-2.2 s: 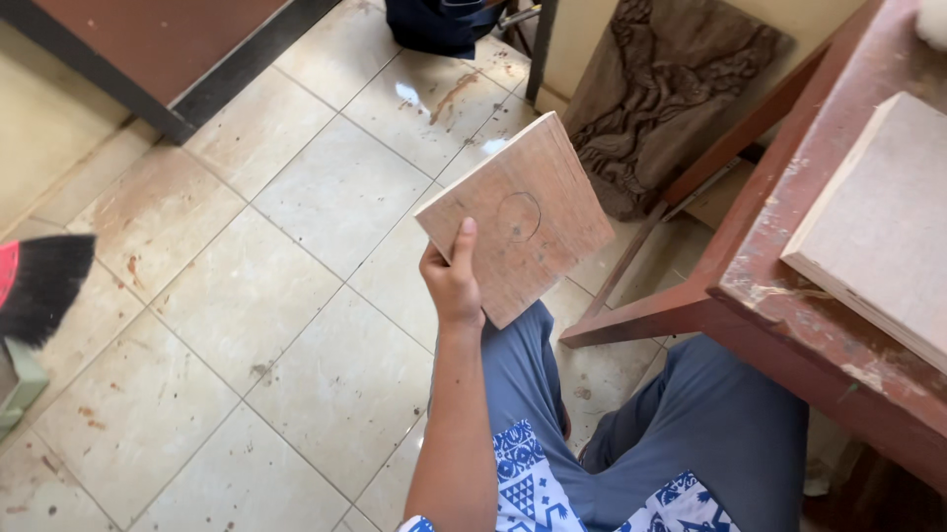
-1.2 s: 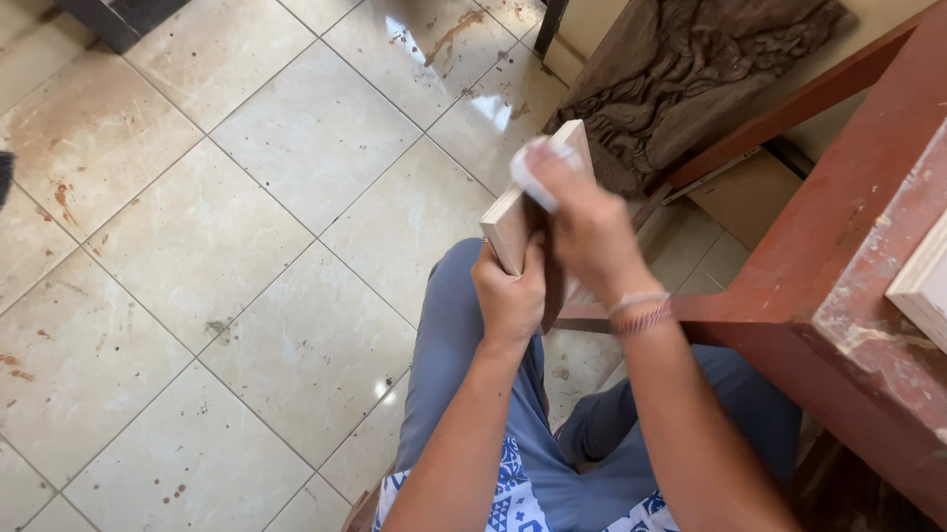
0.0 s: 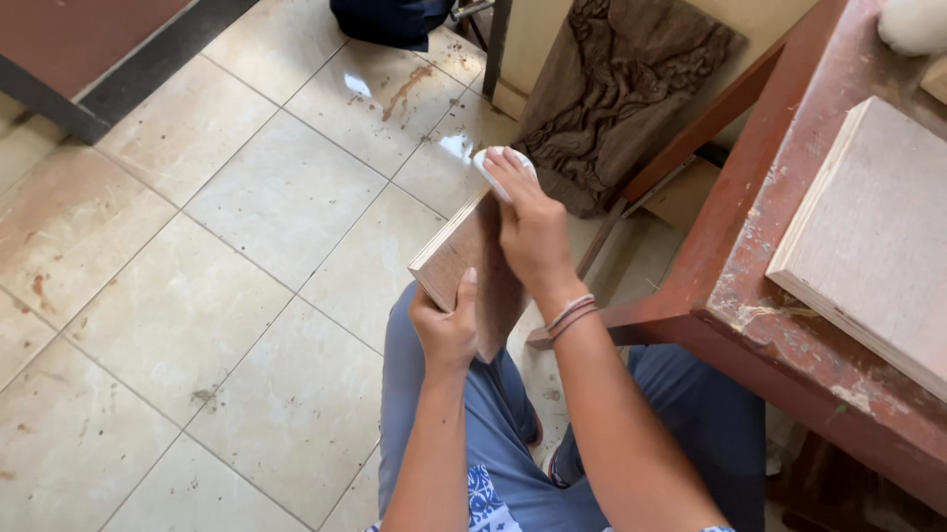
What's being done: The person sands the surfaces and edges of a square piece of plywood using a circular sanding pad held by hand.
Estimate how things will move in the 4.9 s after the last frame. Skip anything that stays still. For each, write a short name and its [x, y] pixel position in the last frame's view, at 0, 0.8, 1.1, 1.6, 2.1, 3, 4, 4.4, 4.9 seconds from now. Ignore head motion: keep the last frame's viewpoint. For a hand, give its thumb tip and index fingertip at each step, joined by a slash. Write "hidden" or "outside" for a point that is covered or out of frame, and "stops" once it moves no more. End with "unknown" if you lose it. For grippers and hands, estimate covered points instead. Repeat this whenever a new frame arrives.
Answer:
small square plywood board: [476, 269] [482, 266] [484, 271] [505, 239] [502, 237] [485, 257] [491, 248] [481, 270] [486, 269]
round white-backed sanding pad: [505, 173] [489, 199] [516, 183] [463, 229] [459, 246] [462, 228] [447, 248] [477, 222] [495, 219]
right hand: [474, 222]/[452, 193] [482, 226]/[469, 198] [504, 210]/[488, 181] [491, 222]/[470, 190] [480, 242]/[463, 214] [481, 251]/[447, 230] [475, 252]/[447, 228] [474, 256]/[447, 232] [485, 253]/[462, 228]

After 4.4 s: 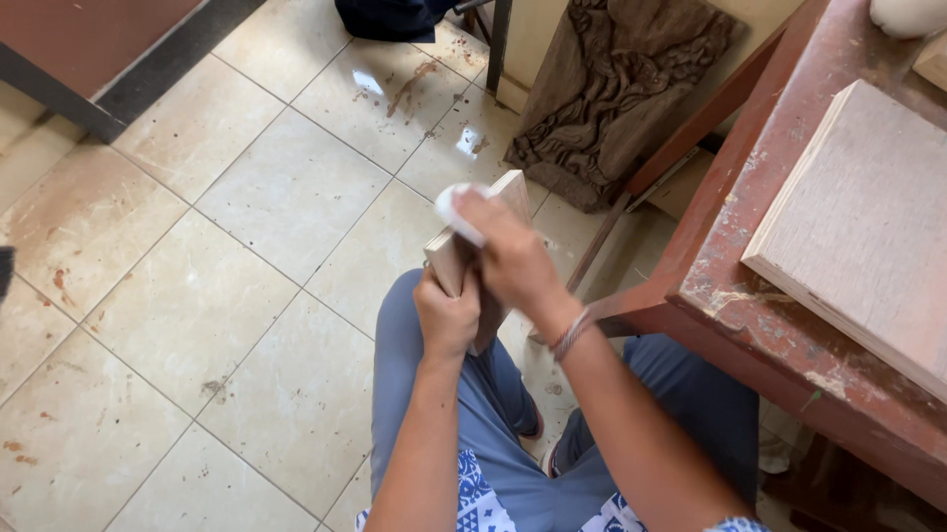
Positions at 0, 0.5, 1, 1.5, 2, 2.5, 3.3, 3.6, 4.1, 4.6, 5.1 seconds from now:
small square plywood board: [476, 262] [482, 261] [484, 263] [486, 262] [498, 242] [499, 245] [484, 261] [480, 268] [476, 268] [490, 256] [476, 273]
round white-backed sanding pad: [468, 213] [486, 210] [482, 205] [467, 228] [459, 242] [456, 255] [518, 186] [501, 196] [529, 187] [439, 268] [478, 229]
left hand: [470, 265]/[460, 264] [472, 270]/[458, 273] [476, 270]/[462, 273] [480, 270]/[466, 272] [481, 269]/[467, 275] [472, 272]/[463, 276] [476, 270]/[463, 269] [470, 277]/[457, 277] [462, 286]/[449, 283] [463, 289]/[452, 286] [459, 290]/[451, 293]
right hand: [466, 246]/[438, 223] [476, 243]/[453, 219] [485, 243]/[459, 213] [480, 245]/[458, 220] [478, 249]/[456, 222] [475, 256]/[457, 231] [508, 224]/[493, 198] [497, 229]/[481, 203] [503, 227]/[489, 197] [460, 270]/[449, 240] [486, 248]/[474, 221]

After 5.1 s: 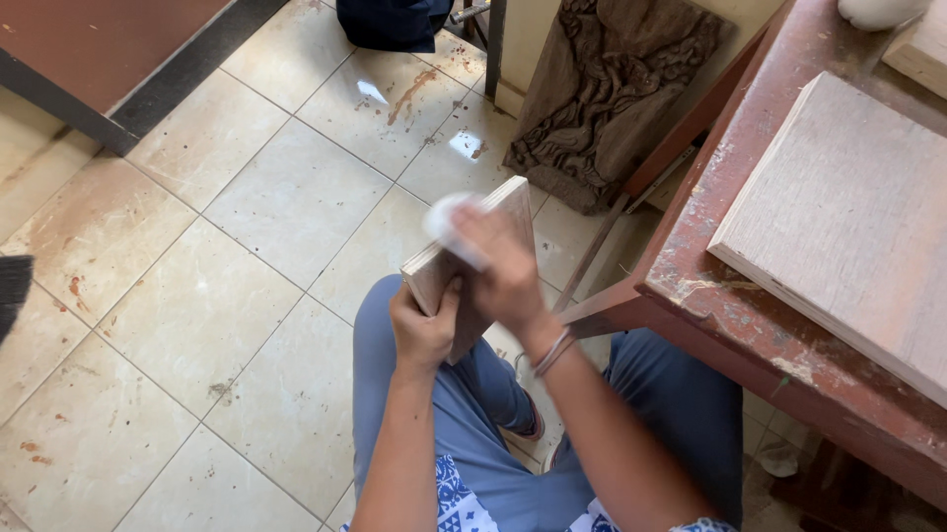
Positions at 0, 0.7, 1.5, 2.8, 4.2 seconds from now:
small square plywood board: [466, 273] [490, 249] [473, 275] [471, 271] [459, 275]
round white-backed sanding pad: [460, 228] [434, 256] [482, 215] [550, 214] [556, 226]
left hand: [449, 290]/[441, 293] [454, 283]/[445, 280] [459, 289]/[450, 288] [445, 277]/[436, 278] [357, 290]/[380, 269]
right hand: [469, 246]/[456, 220] [464, 260]/[445, 230] [481, 248]/[467, 221] [559, 213]/[546, 208] [533, 220]/[535, 239]

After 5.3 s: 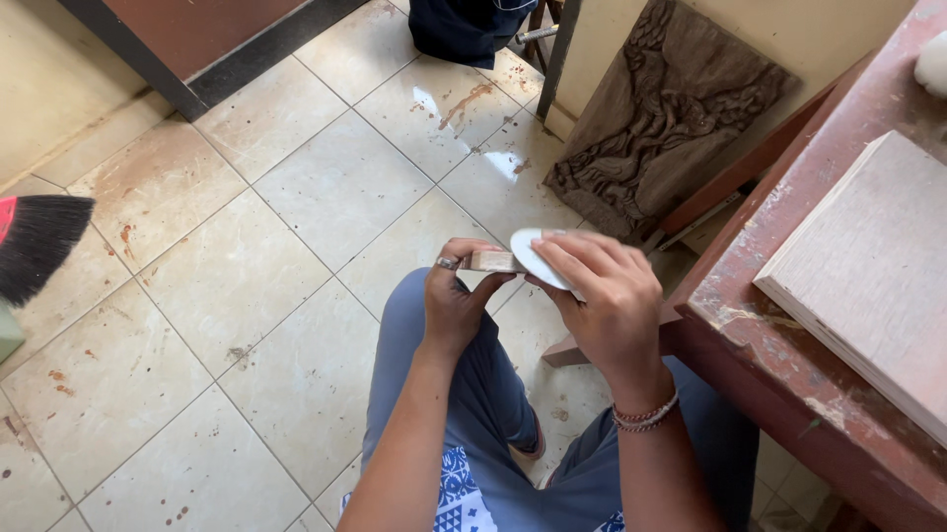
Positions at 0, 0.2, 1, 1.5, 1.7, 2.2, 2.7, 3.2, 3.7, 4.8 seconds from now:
small square plywood board: [521, 263] [518, 238] [534, 255] [501, 277] [518, 255] [511, 272] [516, 244] [522, 239] [514, 269] [502, 268]
round white-backed sanding pad: [546, 259] [585, 231] [489, 243] [524, 203] [471, 250] [550, 195] [477, 250] [493, 239] [558, 195] [517, 214]
left hand: [516, 273]/[490, 250] [482, 257]/[460, 261] [518, 277]/[499, 280] [504, 281]/[483, 271] [498, 279]/[478, 272] [507, 278]/[476, 267] [505, 283]/[475, 273] [507, 285]/[480, 271] [511, 279]/[486, 277] [501, 283]/[478, 277]
right hand: [529, 271]/[532, 247] [571, 259]/[563, 219] [500, 260]/[490, 229] [513, 237]/[506, 212] [493, 252]/[481, 227] [527, 232]/[515, 208] [504, 256]/[492, 232] [503, 257]/[492, 230] [524, 243]/[515, 213] [520, 249]/[506, 223]

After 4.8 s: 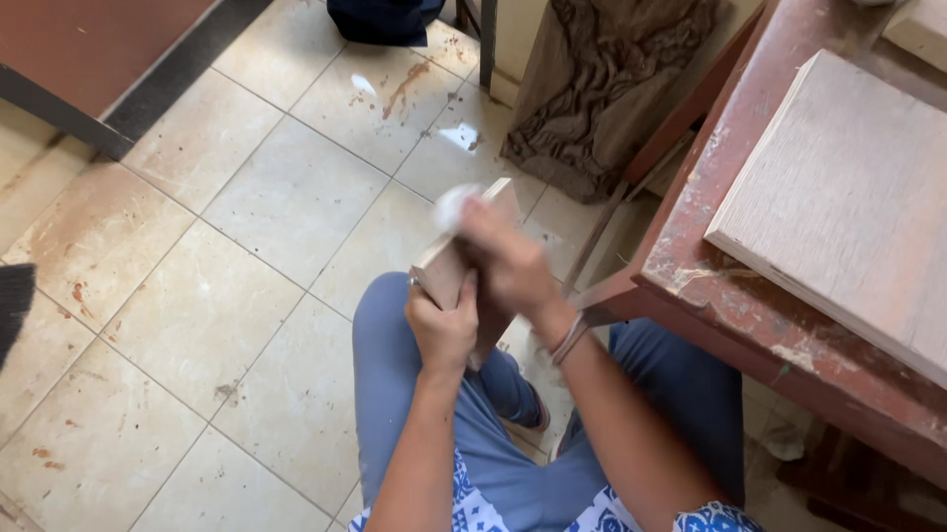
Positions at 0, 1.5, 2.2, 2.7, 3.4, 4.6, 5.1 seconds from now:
small square plywood board: [465, 266] [429, 239] [442, 227] [434, 217] [447, 207] [411, 236] [424, 239]
round white-backed sanding pad: [463, 213] [518, 216] [539, 214] [533, 217] [524, 258] [559, 204] [482, 204]
left hand: [466, 282]/[443, 280] [306, 272]/[345, 234] [351, 264]/[364, 231] [365, 259]/[366, 234] [432, 263]/[409, 227] [377, 258]/[368, 241] [387, 259]/[393, 245]
right hand: [474, 248]/[454, 224] [529, 216]/[517, 222] [536, 213]/[534, 220] [532, 220]/[525, 222] [535, 224]/[523, 229] [560, 209]/[552, 180] [477, 242]/[456, 214]

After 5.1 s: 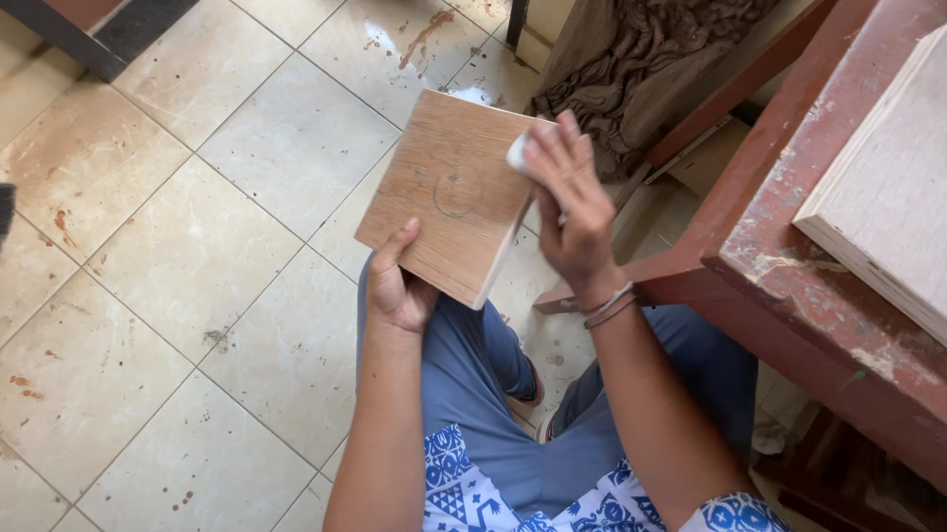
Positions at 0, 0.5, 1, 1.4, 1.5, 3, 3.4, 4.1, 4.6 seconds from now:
small square plywood board: [453, 197] [468, 201] [480, 191] [481, 172] [480, 192] [477, 232] [507, 257] [525, 296] [499, 264]
round white-backed sanding pad: [536, 163] [547, 133] [568, 126] [601, 148] [595, 149] [532, 218] [571, 190] [620, 228] [561, 250]
left hand: [414, 214]/[417, 200] [432, 227]/[437, 209] [447, 219]/[453, 209] [365, 240]/[405, 203] [327, 248]/[406, 215] [458, 214]/[443, 212] [473, 224]/[455, 219] [500, 250]/[471, 222] [483, 235]/[462, 221]
right hand: [525, 204]/[504, 171] [538, 181]/[523, 143] [555, 156]/[547, 113] [562, 182]/[564, 155] [566, 183]/[563, 159] [550, 254]/[539, 194] [568, 238]/[558, 181] [592, 260]/[597, 204] [566, 268]/[571, 213]

